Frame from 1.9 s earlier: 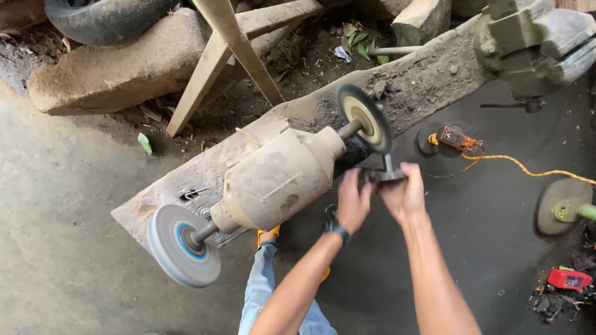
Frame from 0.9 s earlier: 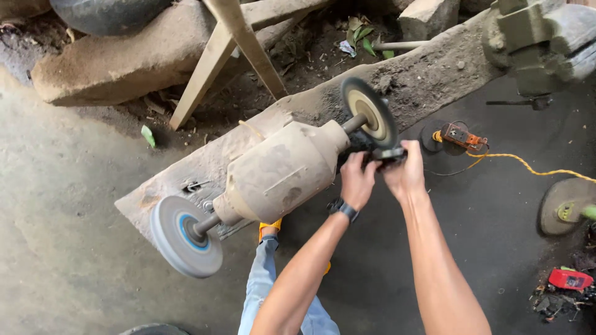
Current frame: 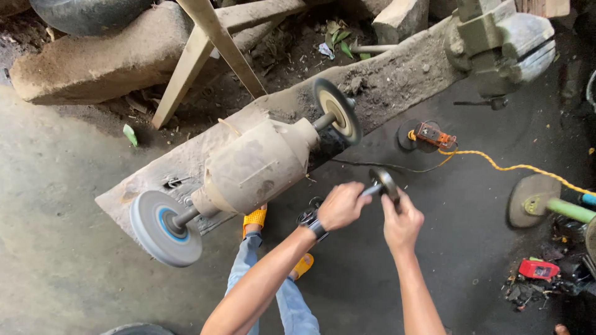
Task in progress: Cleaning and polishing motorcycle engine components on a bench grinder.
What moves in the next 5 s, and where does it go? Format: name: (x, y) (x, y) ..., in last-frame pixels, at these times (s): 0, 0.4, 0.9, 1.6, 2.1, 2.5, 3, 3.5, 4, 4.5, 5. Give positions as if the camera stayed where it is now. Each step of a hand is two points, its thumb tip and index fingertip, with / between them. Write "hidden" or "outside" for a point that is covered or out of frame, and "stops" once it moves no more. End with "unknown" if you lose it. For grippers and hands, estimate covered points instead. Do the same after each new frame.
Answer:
steel crankshaft half with round disc: (382, 185) (373, 137) (375, 141) (373, 134) (375, 138) (376, 135) (375, 140) (365, 213) hidden hidden hidden
dark steel crankshaft half: (315, 203) (315, 203) (315, 203) (315, 203) (315, 203) (315, 203) (315, 203) (315, 203) (353, 176) (338, 157) (340, 156)
left hand: (369, 200)/(360, 199) (352, 153)/(347, 151) (361, 152)/(351, 155) (360, 148)/(351, 148) (361, 148)/(353, 151) (361, 144)/(352, 147) (359, 148)/(350, 152) (341, 193)/(343, 208) (342, 176)/(341, 178) (332, 170)/(331, 164) (337, 166)/(336, 165)
right hand: (383, 197)/(390, 187) (375, 141)/(384, 146) (367, 155)/(372, 139) (372, 145)/(378, 125) (367, 150)/(373, 130) (374, 149)/(380, 137) (372, 153)/(374, 145) (372, 216)/(366, 210) (351, 176)/(352, 185) (334, 162)/(338, 171) (339, 158)/(345, 163)

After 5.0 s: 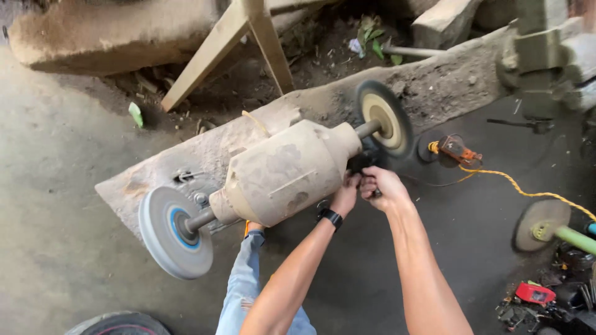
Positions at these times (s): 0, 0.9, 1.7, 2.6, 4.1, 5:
dark steel crankshaft half: (361, 166) (398, 183) (373, 175) (406, 172) (384, 163) (384, 169)
left hand: (357, 176)/(354, 174) (384, 180)/(380, 174) (371, 179)/(366, 179) (378, 170)/(382, 177) (364, 157)/(367, 162) (379, 169)/(380, 170)
right hand: (365, 169)/(371, 176) (397, 188)/(390, 198) (378, 178)/(383, 182) (387, 178)/(391, 172) (372, 167)/(378, 155) (407, 158)/(390, 152)

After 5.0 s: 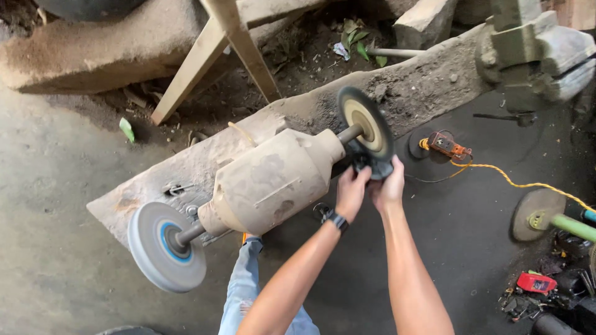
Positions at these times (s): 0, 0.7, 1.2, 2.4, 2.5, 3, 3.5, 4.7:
dark steel crankshaft half: (374, 167) (366, 175) (392, 168) (378, 202) (380, 200) (372, 160) (375, 187) (331, 254)
left hand: (368, 168)/(370, 169) (373, 199)/(366, 178) (396, 187)/(389, 167) (362, 180)/(369, 200) (353, 187)/(371, 201) (353, 154)/(362, 155) (360, 187)/(373, 184) (321, 256)/(329, 247)
right hand: (396, 155)/(379, 150) (373, 181)/(369, 171) (403, 170)/(394, 159) (387, 208)/(375, 195) (375, 211)/(377, 195) (356, 164)/(363, 154) (382, 201)/(376, 185) (360, 278)/(356, 267)

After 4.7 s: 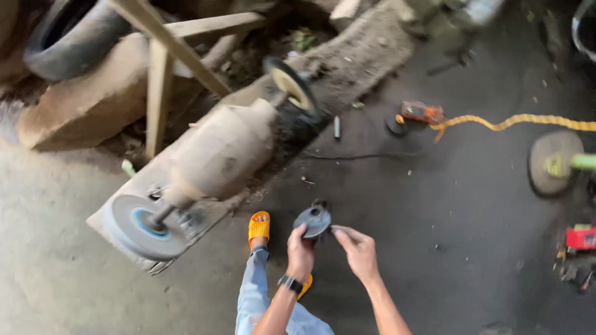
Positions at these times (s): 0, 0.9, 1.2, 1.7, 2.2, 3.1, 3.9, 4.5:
steel crankshaft half with round disc: (319, 204) (329, 213) (372, 291) outside outside outside outside outside
dark steel crankshaft half: (312, 222) (332, 226) (318, 270) outside outside outside outside outside
left hand: (301, 225)/(310, 217) (303, 206)/(313, 209) (288, 243)/(298, 252) outside outside outside outside outside
right hand: (337, 232)/(333, 225) (327, 208)/(323, 208) (372, 283)/(366, 276) outside outside outside outside outside

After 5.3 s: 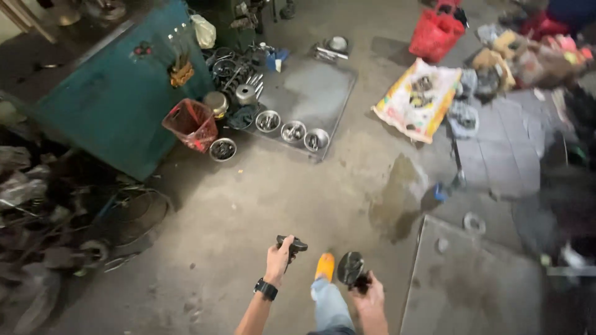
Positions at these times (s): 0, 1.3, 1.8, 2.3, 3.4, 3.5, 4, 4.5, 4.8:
steel crankshaft half with round disc: (353, 271) (324, 149) (322, 141) (322, 141) hidden hidden hidden hidden hidden
dark steel crankshaft half: (292, 246) (315, 152) (313, 140) (313, 140) hidden hidden hidden hidden hidden
shiny crankshaft half with long shaft: (292, 134) (292, 134) (290, 130) (280, 135) (233, 206) (244, 244) outside outside outside
steel crankshaft half with notched web: hidden (295, 119) (295, 119) (294, 133) (276, 177) (269, 191) (200, 271) outside outside
left hand: (290, 235)/(296, 245) (317, 162)/(316, 165) (291, 142)/(288, 138) (276, 144)/(275, 145) (232, 229)/(235, 227) (245, 271)/(246, 267) outside outside outside
right hand: (371, 272)/(367, 274) (325, 146)/(325, 149) (332, 133)/(335, 136) (294, 142)/(296, 141) (276, 177)/(277, 182) (265, 189)/(266, 193) (185, 259)/(188, 273) outside outside

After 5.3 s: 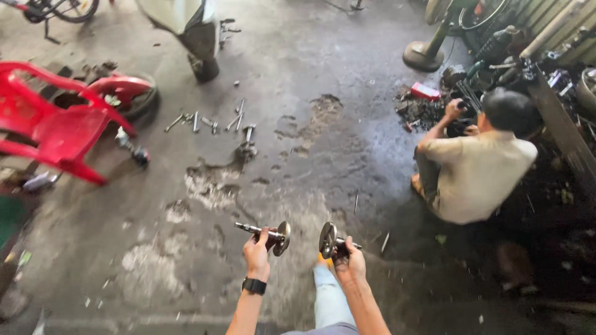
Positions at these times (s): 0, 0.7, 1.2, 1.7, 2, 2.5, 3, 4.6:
shiny crankshaft half with long shaft: (276, 236) (274, 89) (279, 22) outside outside outside outside outside
steel crankshaft half with notched web: (331, 241) (312, 84) (310, 22) outside outside outside outside outside
left hand: (262, 228)/(270, 229) (271, 63)/(271, 67) outside outside outside outside outside outside
right hand: (350, 238)/(342, 241) (325, 84)/(319, 86) (320, 26)/(315, 27) outside outside outside outside unknown

